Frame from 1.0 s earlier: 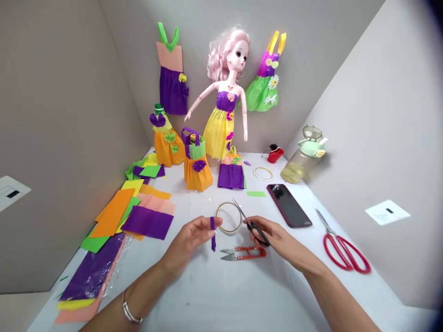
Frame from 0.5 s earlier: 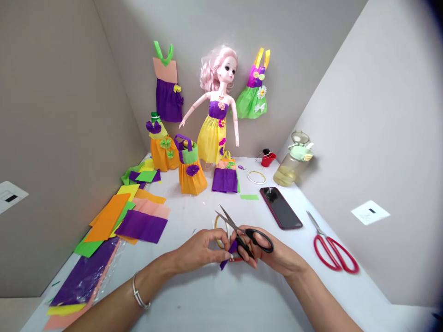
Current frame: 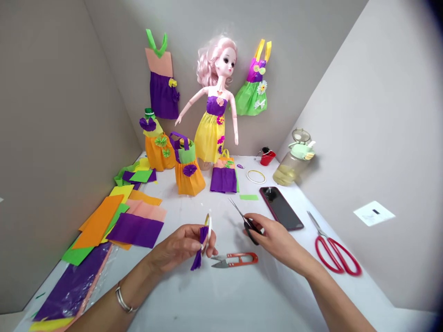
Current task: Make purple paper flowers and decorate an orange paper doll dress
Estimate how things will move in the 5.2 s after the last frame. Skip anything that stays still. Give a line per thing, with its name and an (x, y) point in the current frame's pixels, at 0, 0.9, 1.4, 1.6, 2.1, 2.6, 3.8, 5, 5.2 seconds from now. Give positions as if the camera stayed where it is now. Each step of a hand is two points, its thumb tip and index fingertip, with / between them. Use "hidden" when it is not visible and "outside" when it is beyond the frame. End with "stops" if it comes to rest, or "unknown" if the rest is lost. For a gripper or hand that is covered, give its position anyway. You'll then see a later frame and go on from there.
pleated purple paper flower: (200, 248) (198, 235) (197, 228) (197, 223) (197, 223) (197, 222) (201, 224) (199, 216) (198, 216)
thin tape roll: (207, 233) (236, 219) (299, 201) (299, 201) (299, 204) (252, 195) (245, 198) stops
left hand: (202, 247)/(206, 250) (199, 231)/(210, 225) (198, 222)/(205, 222) (197, 218)/(201, 217) (197, 219)/(198, 223) (198, 219)/(202, 218) (202, 222)/(203, 221) (200, 218)/(197, 225) (200, 217)/(196, 225)
right hand: (248, 229)/(244, 223) (249, 211)/(233, 200) (273, 208)/(267, 202) (230, 251)/(233, 252) (303, 216)/(294, 207) (272, 212)/(264, 204) (228, 215)/(230, 224) (198, 219)/(201, 222) (199, 218)/(201, 223)

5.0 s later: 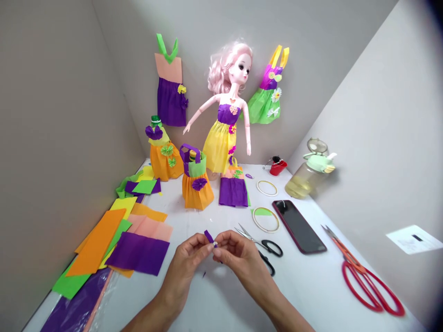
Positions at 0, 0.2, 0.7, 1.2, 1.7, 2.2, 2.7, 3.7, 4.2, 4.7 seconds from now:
right hand: (213, 248)/(215, 248) (213, 246)/(215, 250) (213, 246)/(214, 249) (215, 247)/(214, 252) (215, 247)/(214, 252) (216, 247)/(214, 252) (217, 244)/(217, 249) (214, 249)/(216, 254) (219, 253)/(213, 256) (226, 256)/(211, 254)

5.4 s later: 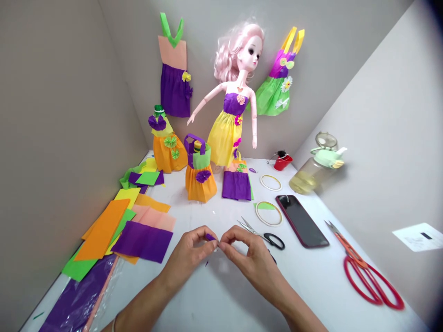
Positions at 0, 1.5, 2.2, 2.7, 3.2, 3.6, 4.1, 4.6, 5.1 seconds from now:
pleated purple paper flower: (212, 239) (220, 234) (218, 255) (219, 237) (224, 234) (220, 239) (221, 250) (221, 250) (219, 234)
left hand: (219, 240)/(216, 246) (217, 239)/(215, 242) (220, 245)/(219, 248) (207, 226)/(205, 229) (214, 232)/(211, 235) (212, 230)/(210, 233) (218, 239)/(216, 242) (216, 239)/(215, 242) (212, 230)/(211, 229)
right hand: (221, 241)/(223, 249) (223, 236)/(224, 247) (222, 258)/(223, 268) (221, 238)/(221, 249) (227, 233)/(223, 242) (224, 237)/(218, 247) (224, 237)/(221, 238) (223, 239)/(225, 243) (230, 231)/(231, 233)

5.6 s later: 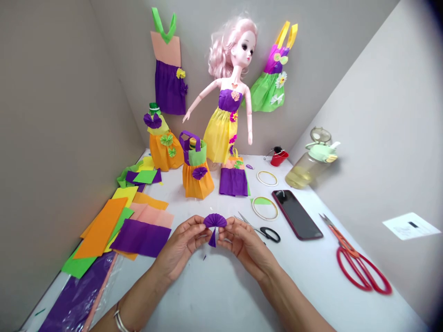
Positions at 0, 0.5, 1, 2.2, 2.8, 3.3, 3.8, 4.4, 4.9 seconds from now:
pleated purple paper flower: (215, 227) (210, 222) (211, 222) (209, 220) (212, 225) (216, 235) (217, 226) (220, 223) (221, 222)
left hand: (206, 226)/(205, 223) (203, 221)/(202, 219) (203, 221)/(201, 222) (204, 222)/(202, 220) (206, 224)/(204, 224) (210, 229)/(209, 232) (209, 227)/(208, 225) (209, 225)/(211, 227) (214, 230)/(212, 233)
right hand: (225, 225)/(226, 228) (222, 227)/(223, 231) (219, 229)/(219, 233) (220, 229)/(219, 231) (223, 227)/(220, 220) (221, 227)/(223, 232) (226, 223)/(227, 227) (230, 220)/(230, 225) (230, 220)/(232, 224)

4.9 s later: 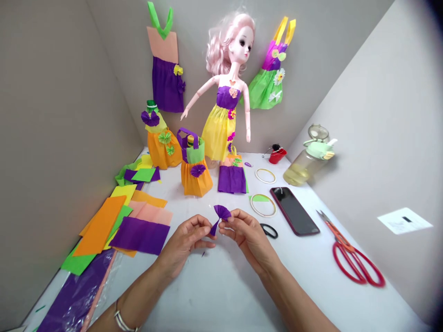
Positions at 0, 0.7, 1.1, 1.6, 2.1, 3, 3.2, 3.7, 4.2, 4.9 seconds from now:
pleated purple paper flower: (219, 219) (216, 216) (214, 217) (214, 221) (214, 221) (208, 227) (206, 226) (204, 225) (201, 222) (194, 218)
black-handled scissors: (263, 229) (263, 229) (263, 229) (263, 229) (263, 229) (263, 229) (263, 229) (263, 229) (254, 231) (217, 250)
left hand: (212, 227)/(210, 230) (212, 227)/(208, 226) (207, 223)/(204, 222) (205, 222)/(202, 220) (212, 231)/(213, 224) (215, 230)/(211, 230) (213, 229)/(209, 230) (214, 228)/(209, 229) (209, 224)/(204, 222) (198, 218)/(195, 216)
right hand: (228, 217)/(230, 220) (216, 233)/(217, 235) (224, 224)/(225, 226) (226, 220)/(227, 225) (227, 218)/(228, 223) (224, 218)/(218, 224) (212, 234)/(211, 232) (218, 229)/(216, 234) (267, 243)/(259, 238) (213, 262)/(211, 236)

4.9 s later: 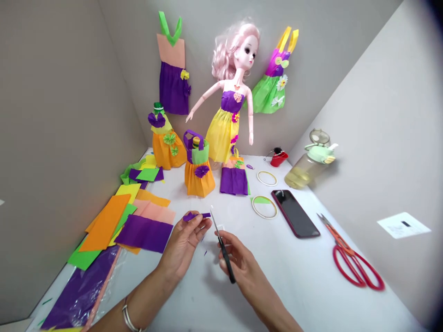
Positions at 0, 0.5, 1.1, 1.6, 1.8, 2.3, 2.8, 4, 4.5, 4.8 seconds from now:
pleated purple paper flower: (197, 217) (196, 218) (199, 221) (200, 223) (201, 223) (209, 224) (214, 230) (215, 221) stops
black-handled scissors: (222, 246) (216, 248) (219, 246) (221, 248) (223, 247) (252, 244) (278, 253) stops
left hand: (202, 217)/(199, 215) (203, 218)/(199, 218) (205, 220)/(201, 220) (207, 221)/(202, 223) (208, 221)/(203, 224) (216, 228)/(212, 223) (223, 236)/(220, 222) (219, 230)/(219, 233) stops
right hand: (216, 260)/(214, 236) (209, 256)/(209, 237) (213, 251)/(211, 240) (216, 249)/(213, 243) (217, 248)/(213, 244) (263, 251)/(255, 244) (226, 239)/(227, 245) (226, 226)/(223, 233) (223, 235)/(225, 241) (226, 236)/(224, 238)

